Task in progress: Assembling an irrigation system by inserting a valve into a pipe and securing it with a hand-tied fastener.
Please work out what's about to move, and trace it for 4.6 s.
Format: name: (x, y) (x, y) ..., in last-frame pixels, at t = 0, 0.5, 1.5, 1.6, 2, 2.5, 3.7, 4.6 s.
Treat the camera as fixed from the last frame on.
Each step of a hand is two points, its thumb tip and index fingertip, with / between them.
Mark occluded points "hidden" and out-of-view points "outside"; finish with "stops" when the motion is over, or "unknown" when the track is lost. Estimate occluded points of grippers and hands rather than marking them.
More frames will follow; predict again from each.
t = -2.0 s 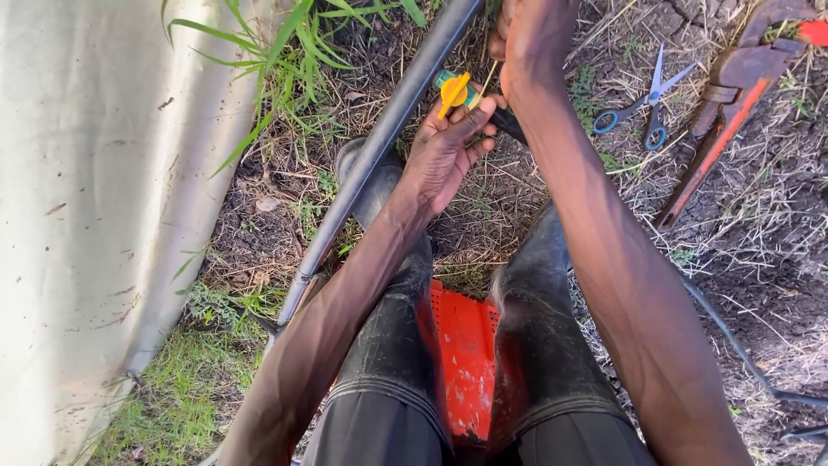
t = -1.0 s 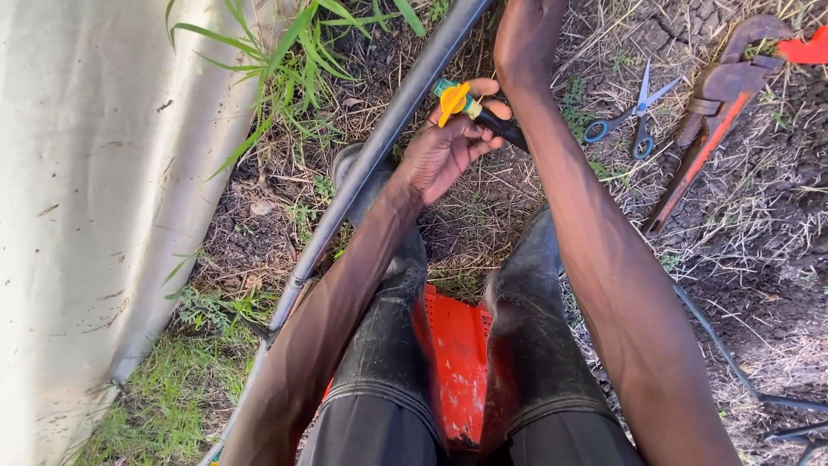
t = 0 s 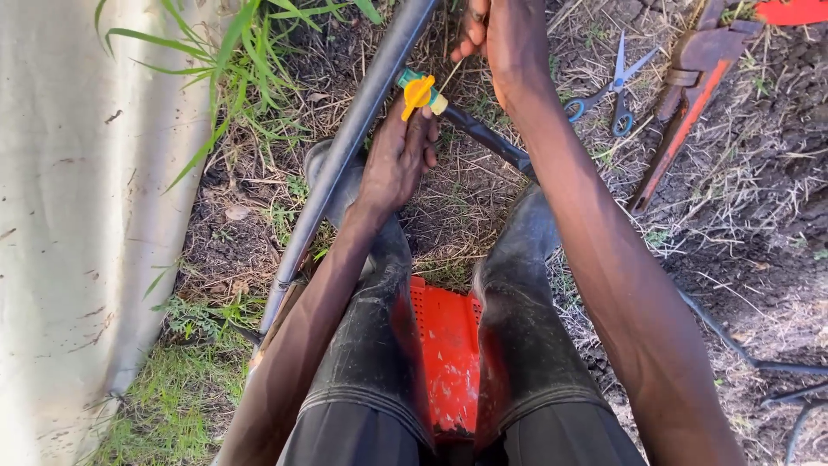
yellow tie string: (449, 79) (426, 127) (397, 195) (393, 209) (426, 163) (450, 140) (437, 144) (424, 170)
long grey main pipe: (347, 140) (347, 140) (347, 140) (347, 140) (347, 140) (347, 140) (327, 200) (325, 210)
left hand: (427, 107)/(435, 113) (417, 146)/(412, 175) (435, 130)/(445, 132) (440, 125)/(445, 131) (444, 120)/(446, 105) (443, 126)/(436, 111) (434, 107)/(415, 113) (402, 116)/(436, 110)
right hand: outside/(476, 14) (484, 98)/(486, 98) (412, 212)/(417, 233) (407, 221)/(417, 244) (428, 220)/(435, 245) (472, 152)/(470, 156) (431, 160)/(429, 178) (428, 161)/(412, 178)

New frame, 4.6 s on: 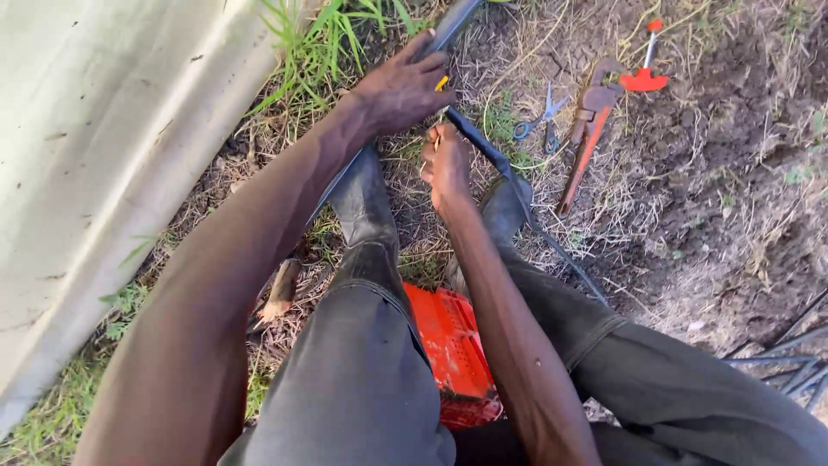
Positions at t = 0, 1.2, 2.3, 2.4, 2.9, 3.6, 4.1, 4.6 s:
yellow tie string: (437, 133) (450, 101) (457, 98) (456, 98) (450, 103) (442, 108) (447, 104) (457, 94)
long grey main pipe: (347, 168) (440, 32) (432, 25) (431, 29) (434, 28) (446, 27) (441, 36) (443, 29)
left hand: (418, 101)/(443, 99) (419, 81)/(427, 90) (431, 82)/(441, 89) (433, 85)/(442, 90) (434, 91)/(437, 91) (444, 83)/(465, 68) (444, 96)/(457, 90) (444, 97)/(446, 95)
right hand: (440, 128)/(429, 137) (455, 104)/(447, 129) (458, 47)/(467, 81) (457, 48)/(466, 82) (453, 52)/(462, 85) (441, 61)/(458, 93) (449, 59)/(459, 86) (454, 113)/(444, 129)

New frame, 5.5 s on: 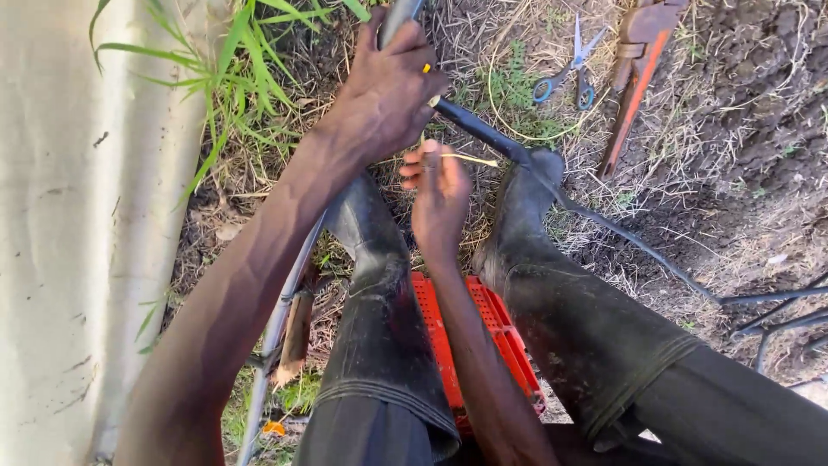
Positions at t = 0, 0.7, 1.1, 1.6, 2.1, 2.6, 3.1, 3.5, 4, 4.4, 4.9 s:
yellow tie string: (453, 155) (465, 141) (478, 136) (504, 109) (466, 113) (475, 121) (437, 183) (416, 184) (415, 184) (413, 184) (437, 89)
left hand: (424, 103)/(427, 92) (432, 118)/(431, 88) (422, 121)/(430, 99) (407, 101)/(427, 97) (404, 96)/(407, 89) (388, 78)/(411, 102) (403, 90)/(416, 92) (406, 93)/(416, 91) (407, 100)/(415, 98) (399, 93)/(412, 104) (413, 88)/(415, 101)
right hand: (425, 150)/(410, 157) (493, 110)/(465, 140) (498, 114)/(478, 147) (508, 107)/(487, 122) (500, 89)/(482, 117) (482, 128)/(469, 173) (473, 133)/(461, 177) (473, 135)/(467, 182) (468, 140)/(464, 184) (463, 138)/(463, 182) (507, 29)/(515, 64)

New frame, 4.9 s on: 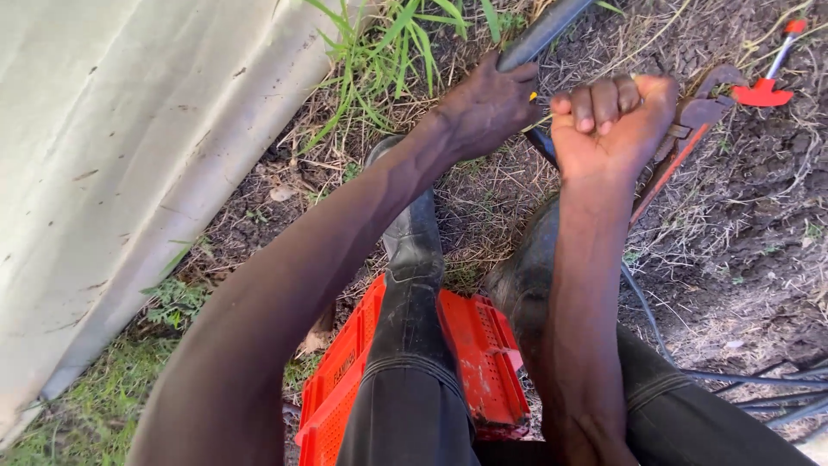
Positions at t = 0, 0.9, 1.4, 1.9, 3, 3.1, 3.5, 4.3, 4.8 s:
yellow tie string: (549, 116) (603, 96) (631, 76) (619, 64) (617, 63) (620, 64) (617, 65) (610, 71) (623, 59)
green valve with yellow handle: (533, 97) (557, 89) (568, 101) (563, 98) stops
long grey main pipe: (524, 49) (553, 37) (597, 24) (595, 29) (583, 28) (589, 29) (586, 30) (584, 33) (594, 24)
thin black drip hose: (543, 146) (543, 146) (543, 146) (573, 139) (616, 164) (612, 168) (604, 174) (636, 157) (675, 155)
left hand: (504, 110)/(502, 122) (563, 134)/(588, 96) (600, 101)/(591, 105) (596, 94)/(586, 101) (594, 92)/(577, 104) stops
right hand: (627, 86)/(630, 114) (654, 15)/(661, 53) (655, 41)/(637, 64) (553, 143)/(540, 125) (599, 193)/(595, 213) (597, 198)/(584, 206) (593, 214)/(595, 221) (584, 190)/(589, 195) (669, 150)/(682, 162)

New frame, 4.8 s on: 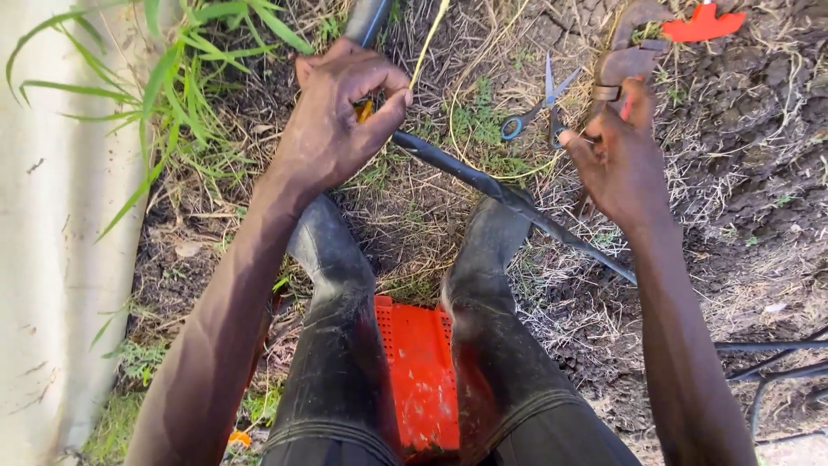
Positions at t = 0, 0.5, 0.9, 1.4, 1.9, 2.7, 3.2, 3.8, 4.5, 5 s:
yellow tie string: (423, 56) (423, 67) (427, 74) (431, 76) (437, 80) (431, 86) (433, 86) (430, 89) (436, 82) (437, 84)
long grey main pipe: (366, 26) (360, 35) (357, 37) (357, 38) (358, 38) (358, 40) (355, 44) stops
left hand: (402, 99)/(396, 118) (405, 109)/(401, 123) (409, 114)/(405, 127) (412, 116)/(410, 124) (417, 116)/(415, 117) (416, 107)/(408, 115) (414, 105)/(403, 118) (410, 104)/(405, 119) (409, 101)/(405, 109) (407, 99)/(405, 107)
right hand: (564, 132)/(592, 140) (498, 110)/(510, 111) (443, 50)/(480, 43) (452, 39)/(499, 36) (467, 44)/(519, 43) (422, 112)/(455, 93) (418, 103)/(459, 98) (423, 108)/(457, 101) (420, 107)/(456, 95) (427, 107)/(462, 103)

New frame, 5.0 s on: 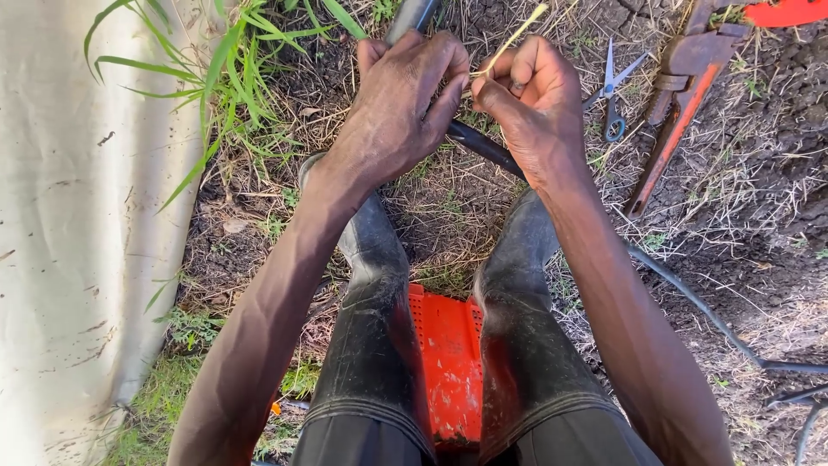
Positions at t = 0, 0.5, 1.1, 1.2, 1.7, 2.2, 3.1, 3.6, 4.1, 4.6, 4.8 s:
yellow tie string: (493, 62) (496, 59) (500, 62) (500, 62) (502, 60) (513, 81) (489, 119) (444, 139) (455, 102) stops
green valve with yellow handle: hidden hidden (435, 113) (434, 112) (436, 111) hidden hidden hidden hidden (413, 91) (412, 91)
long grey main pipe: (408, 23) (355, 127) (351, 125) (351, 124) (350, 125) (351, 130) (406, 23) (414, 15) (367, 97) (324, 170) (324, 173)
left hand: (460, 78)/(457, 86) (455, 81)/(460, 87) (458, 104)/(469, 85) (458, 105)/(470, 85) (456, 104)/(479, 54) (447, 102)/(480, 50) (425, 93)/(455, 92) (431, 93)/(451, 103) (438, 86)/(467, 65) (447, 110)/(444, 121) (433, 111)/(439, 114)
right hand: (478, 88)/(517, 84) (480, 90)/(523, 90) (487, 84)/(532, 85) (488, 83)/(531, 84) (493, 78)/(538, 82) (608, 4)/outside (455, 158)/(454, 177) (447, 156)/(443, 168) (454, 105)/(449, 112) (465, 101)/(457, 109) (469, 96)/(462, 101)

